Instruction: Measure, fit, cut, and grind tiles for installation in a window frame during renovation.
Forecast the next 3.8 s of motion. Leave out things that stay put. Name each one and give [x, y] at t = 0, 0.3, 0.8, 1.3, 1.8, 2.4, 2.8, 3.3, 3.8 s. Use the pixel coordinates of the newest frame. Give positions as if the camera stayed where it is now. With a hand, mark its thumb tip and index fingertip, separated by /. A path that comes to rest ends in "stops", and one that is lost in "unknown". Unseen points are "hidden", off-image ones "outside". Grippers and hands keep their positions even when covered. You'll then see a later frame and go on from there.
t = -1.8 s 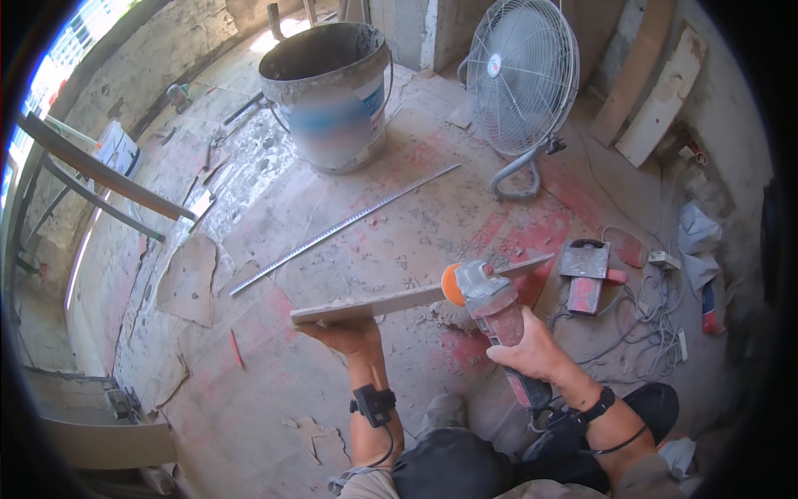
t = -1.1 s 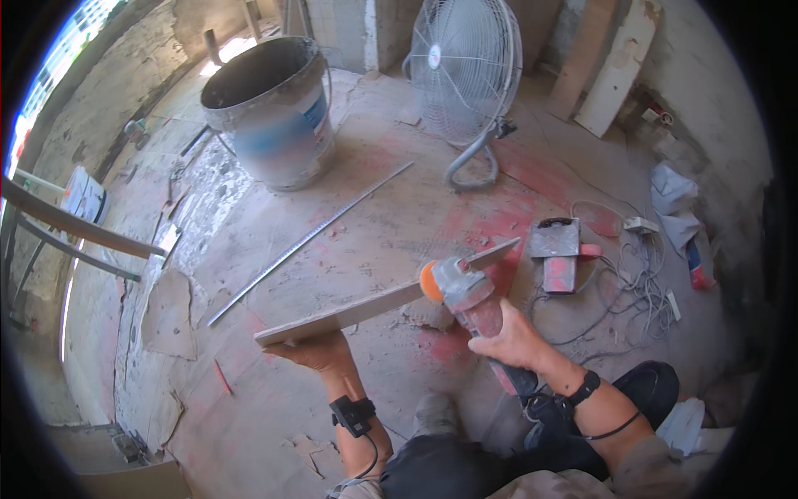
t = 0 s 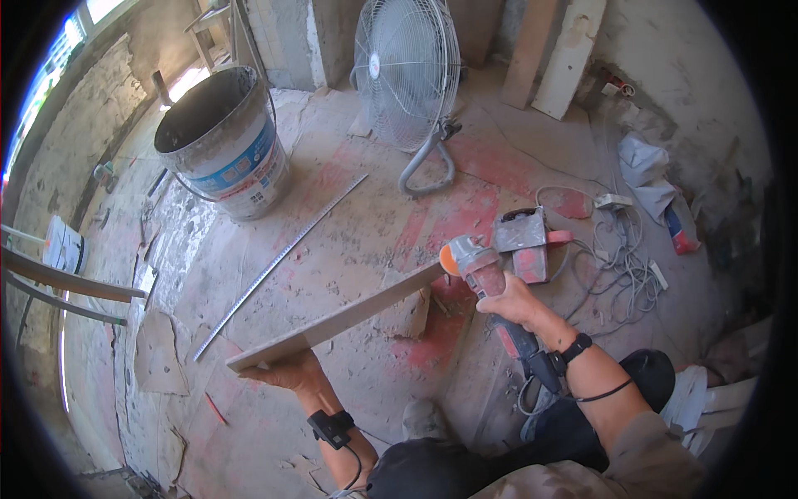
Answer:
red angle grinder with orange disc: [491, 287] [518, 269] [517, 273] [450, 297] [465, 280] [485, 260] [494, 262] [510, 254] [514, 254]
left hand: [236, 373]/[241, 330] [229, 366]/[236, 331] [245, 380]/[257, 349] [253, 383]/[262, 352] [249, 387]/[258, 356] [245, 391]/[250, 359] [237, 387]/[243, 356] stops
right hand: [478, 302]/[487, 281] [507, 284]/[508, 265] [504, 288]/[505, 265] [442, 311]/[457, 284] [456, 291]/[472, 270] [475, 272]/[473, 256] [483, 274]/[489, 250] [491, 267]/[491, 250] [497, 267]/[496, 256]

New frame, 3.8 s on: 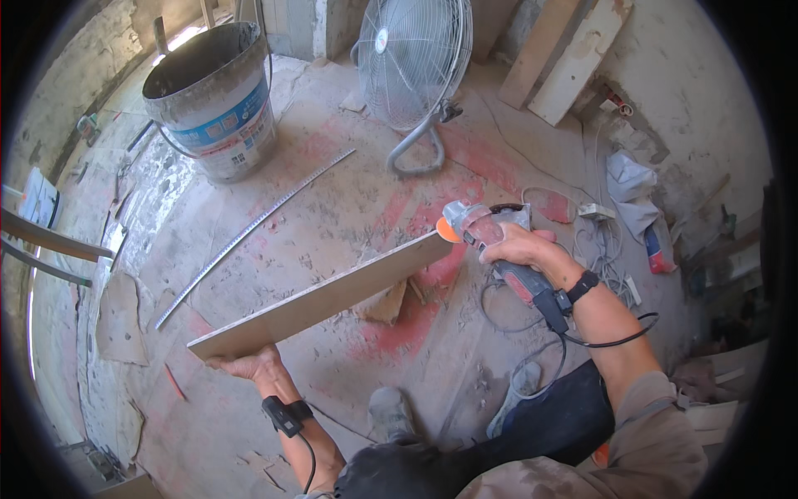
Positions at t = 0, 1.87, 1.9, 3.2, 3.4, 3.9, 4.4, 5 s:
long beige tile strip: [323, 299] [342, 291] [352, 281] [352, 281] [352, 281] [352, 281] [332, 281] [350, 277]
red angle grinder with orange disc: [497, 246] [431, 269] [436, 268] [449, 259] [522, 214] [601, 246] [559, 233] [557, 240]
left hand: [201, 358]/[210, 325] [261, 354]/[278, 338] [275, 348]/[293, 337] [449, 256]/[442, 243] [532, 222]/[514, 204] [479, 271]/[473, 262] [326, 319]/[312, 315] [339, 319]/[305, 281]
right hand: [480, 256]/[478, 246] [428, 282]/[421, 265] [427, 285]/[420, 268] [433, 302]/[447, 250] [496, 271]/[525, 228] [587, 262]/[586, 263] [555, 244]/[552, 250] [548, 256]/[563, 253]

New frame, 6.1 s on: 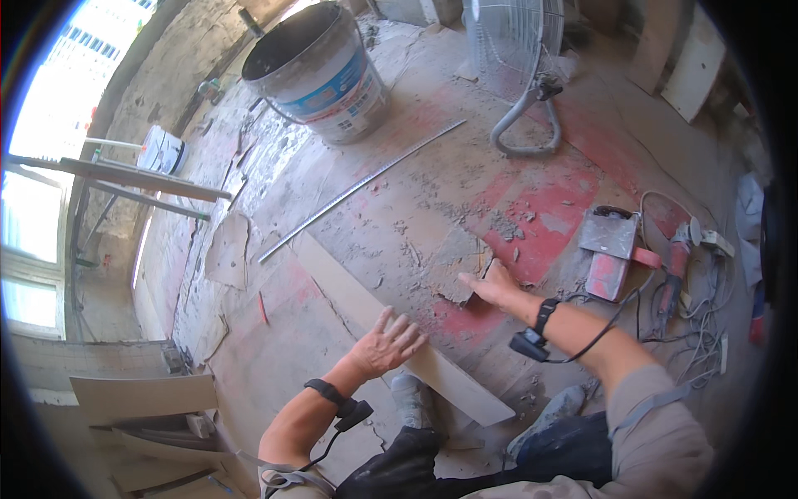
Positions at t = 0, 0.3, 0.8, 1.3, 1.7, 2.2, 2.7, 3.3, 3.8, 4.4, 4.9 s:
long beige tile strip: [393, 334] [421, 326] [421, 292] [427, 297] [427, 299] [428, 303] [434, 292] stops
tile saw with red handle: [610, 249] [610, 249] [610, 249] [610, 249] [610, 249] [610, 253] [537, 237] [374, 174] [375, 162] [365, 165] [367, 166]
left hand: [405, 347]/[425, 331] [426, 336]/[447, 321] [427, 313]/[448, 301] [452, 302]/[417, 287] [453, 309]/[415, 292] [452, 313]/[416, 299] [463, 307]/[420, 290] [470, 304]/[421, 289] stops
right hand: [461, 277]/[486, 277] [464, 261]/[477, 235] [458, 321]/[475, 314] [478, 349]/[483, 338] [659, 219]/[656, 226] [650, 248]/[645, 250] [575, 180]/[568, 209] [385, 140]/[400, 163] [385, 134]/[387, 143] [375, 135]/[388, 153] [379, 137]/[391, 155]

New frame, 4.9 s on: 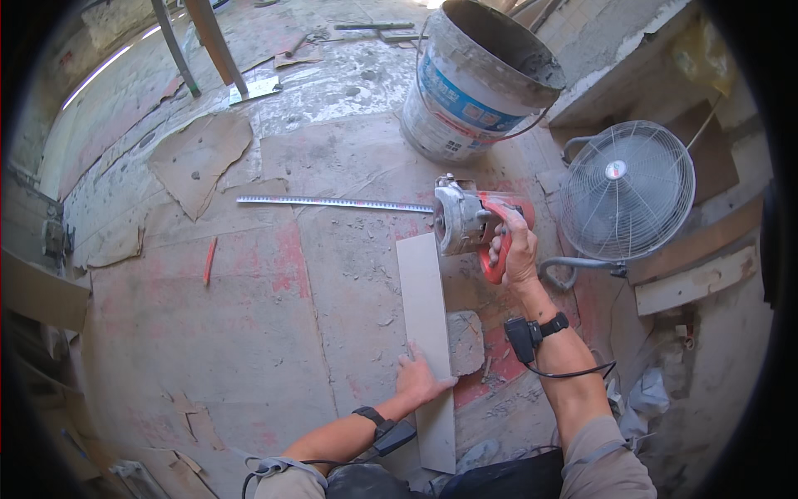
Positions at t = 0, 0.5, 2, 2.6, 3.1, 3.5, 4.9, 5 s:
tile saw with red handle: [480, 220] [480, 222] [479, 230] [478, 234] [478, 240] [481, 247] [482, 267] [482, 267]
right hand: [516, 209]/[498, 225] [518, 209]/[499, 221] [520, 216]/[500, 230] [520, 221]/[498, 225] [517, 229]/[495, 230] [521, 236]/[503, 242] [526, 254]/[507, 268] [527, 254]/[508, 269]

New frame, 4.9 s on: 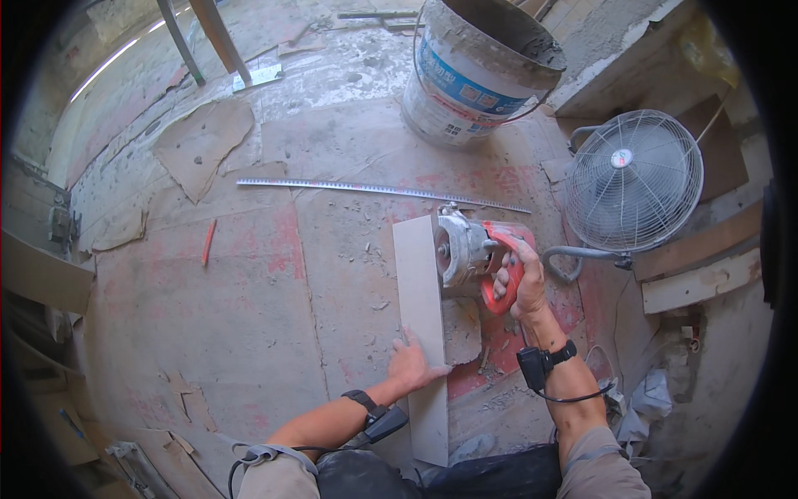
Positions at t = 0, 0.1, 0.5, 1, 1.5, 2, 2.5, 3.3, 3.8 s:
tile saw with red handle: [480, 252] [480, 252] [482, 257] [482, 258] [481, 262] [480, 267] [481, 272] [482, 278] [482, 285]
right hand: [525, 239]/[506, 254] [525, 239]/[506, 255] [525, 245]/[505, 258] [523, 243]/[508, 258] [524, 249]/[505, 260] [525, 254]/[505, 264] [525, 258]/[507, 272] [526, 266]/[506, 277] [528, 269]/[509, 287]

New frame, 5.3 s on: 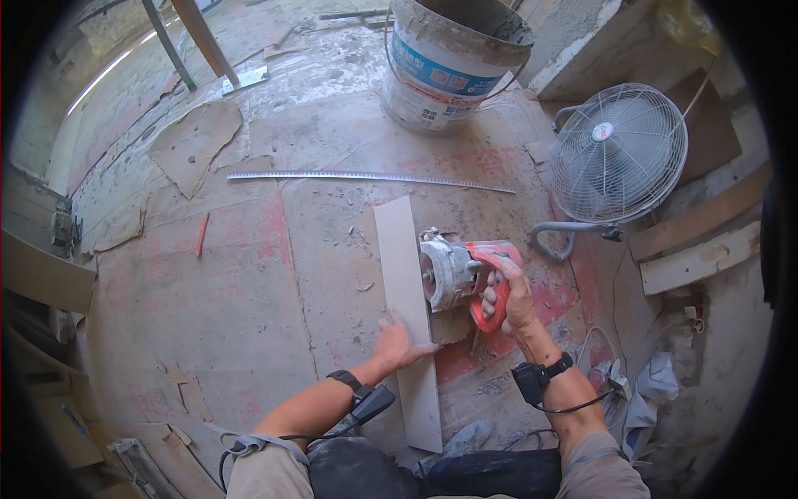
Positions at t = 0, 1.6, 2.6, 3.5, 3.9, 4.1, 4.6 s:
tile saw with red handle: [465, 273] [467, 287] [463, 249] [460, 231] [458, 226] [459, 224] [458, 217]
right hand: [508, 256]/[491, 274] [506, 273]/[491, 291] [501, 239]/[483, 250] [500, 218]/[481, 230] [499, 211]/[482, 226] [494, 211]/[478, 219] [495, 203]/[480, 219]

